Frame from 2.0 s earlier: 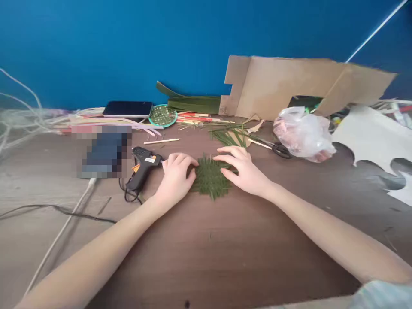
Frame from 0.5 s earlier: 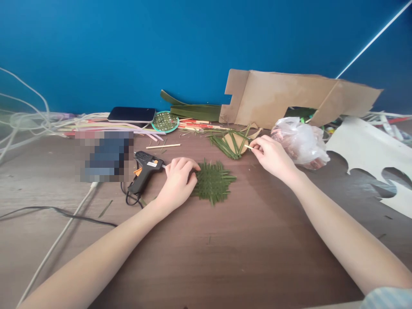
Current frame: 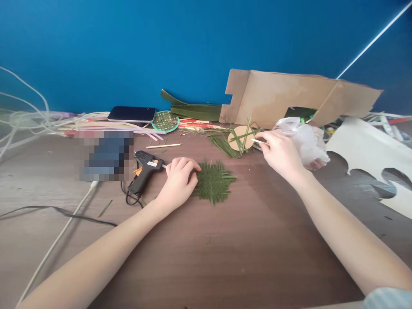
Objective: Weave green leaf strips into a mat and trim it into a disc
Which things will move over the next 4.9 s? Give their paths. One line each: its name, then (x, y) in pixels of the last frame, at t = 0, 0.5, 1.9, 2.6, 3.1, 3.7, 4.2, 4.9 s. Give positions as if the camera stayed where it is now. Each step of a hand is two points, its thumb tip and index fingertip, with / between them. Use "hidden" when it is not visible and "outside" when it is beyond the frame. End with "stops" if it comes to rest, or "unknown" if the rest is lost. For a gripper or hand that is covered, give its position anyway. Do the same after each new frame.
leaf-faced cardboard disc with stick handle: (241, 138) (250, 128) (212, 180) (213, 181) (213, 178) (244, 124) (243, 136) (243, 136)
left hand: (192, 174)/(200, 174) (193, 174)/(200, 174) (183, 173)/(195, 166) (183, 174)/(196, 168) (183, 173)/(197, 168) (185, 173)/(197, 168) (188, 173)/(197, 169) (194, 173)/(197, 167)
right hand: (262, 143)/(253, 141) (267, 138)/(265, 124) (235, 177)/(236, 179) (237, 175)/(235, 177) (235, 172)/(234, 175) (255, 143)/(260, 140) (240, 151)/(239, 154) (235, 151)/(237, 154)

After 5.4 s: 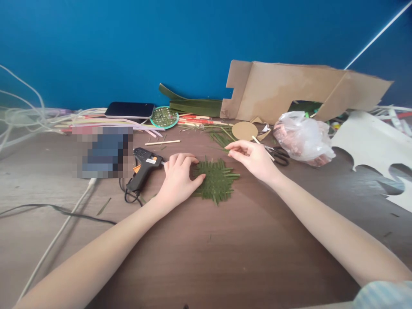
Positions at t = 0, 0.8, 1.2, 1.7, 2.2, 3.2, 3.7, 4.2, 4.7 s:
thin green leaf strip: (221, 145) (212, 156) (213, 161) stops
left hand: (201, 175)/(198, 165) (201, 175)/(200, 165) (202, 177)/(201, 167) (201, 176)/(201, 163) (201, 177)/(202, 166) (203, 176)/(201, 171) stops
right hand: (230, 153)/(226, 150) (227, 159)/(224, 159) (226, 163)/(222, 164) (228, 164)/(223, 165) (226, 164)/(222, 166) (228, 165)/(222, 167) (228, 163)/(222, 163) (220, 156)/(214, 155) (218, 153)/(212, 151)

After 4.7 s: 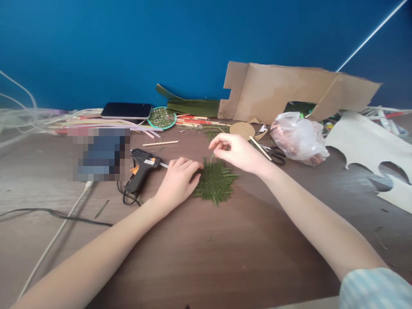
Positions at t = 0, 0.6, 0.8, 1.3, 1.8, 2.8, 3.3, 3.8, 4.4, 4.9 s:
left hand: (197, 175)/(201, 172) (198, 174)/(205, 164) (197, 174)/(198, 166) stops
right hand: (216, 153)/(211, 151) (209, 152)/(204, 151) (218, 152)/(213, 152) (230, 160)/(226, 161) (224, 163)/(225, 164) (214, 165)/(221, 167) (214, 165)/(215, 167) (209, 165)/(213, 167) (209, 166)/(211, 167) (206, 166)/(208, 167)

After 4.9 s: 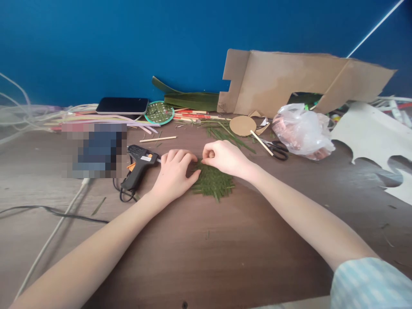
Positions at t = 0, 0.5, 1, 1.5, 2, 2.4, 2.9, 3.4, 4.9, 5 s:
left hand: (197, 171)/(196, 164) (193, 168)/(197, 165) (193, 169)/(200, 166) (198, 170)/(209, 163) (196, 168)/(207, 163) (195, 167)/(203, 162) stops
right hand: (204, 162)/(206, 163) (209, 160)/(209, 159) (208, 159)/(209, 158) (202, 154)/(200, 159) (198, 152)/(198, 154) (209, 154)/(205, 157) (212, 162)/(206, 160) (212, 163)/(207, 160) (210, 159)/(216, 160) (210, 160)/(216, 161)

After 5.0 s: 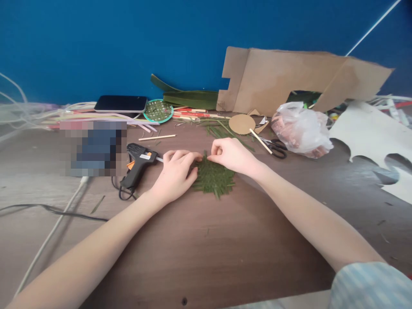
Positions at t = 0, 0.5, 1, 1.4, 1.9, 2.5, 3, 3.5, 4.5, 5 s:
right hand: (209, 159)/(215, 159) (210, 159)/(214, 160) (210, 160)/(214, 160) (209, 160)/(215, 160) (207, 158)/(213, 160) (213, 159)/(215, 161) (214, 160)/(214, 161) (210, 153)/(210, 155) (210, 150)/(206, 152) (211, 163)/(209, 157)

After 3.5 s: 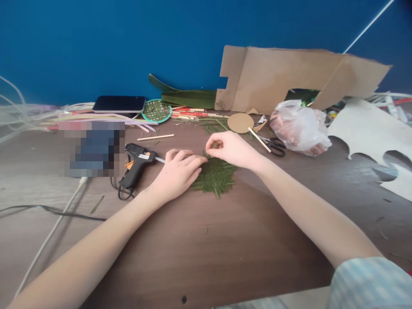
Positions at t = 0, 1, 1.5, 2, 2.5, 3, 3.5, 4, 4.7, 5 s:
left hand: (199, 169)/(206, 163) (195, 164)/(204, 160) (190, 165)/(204, 160) (189, 164)/(203, 160) (189, 165)/(203, 161) (189, 166)/(203, 160) stops
right hand: (209, 152)/(209, 154) (209, 149)/(204, 151) (209, 162)/(208, 156) (210, 157)/(209, 159) (211, 156)/(205, 153) (210, 158)/(204, 153) (210, 153)/(210, 154) (208, 158)/(214, 157) stops

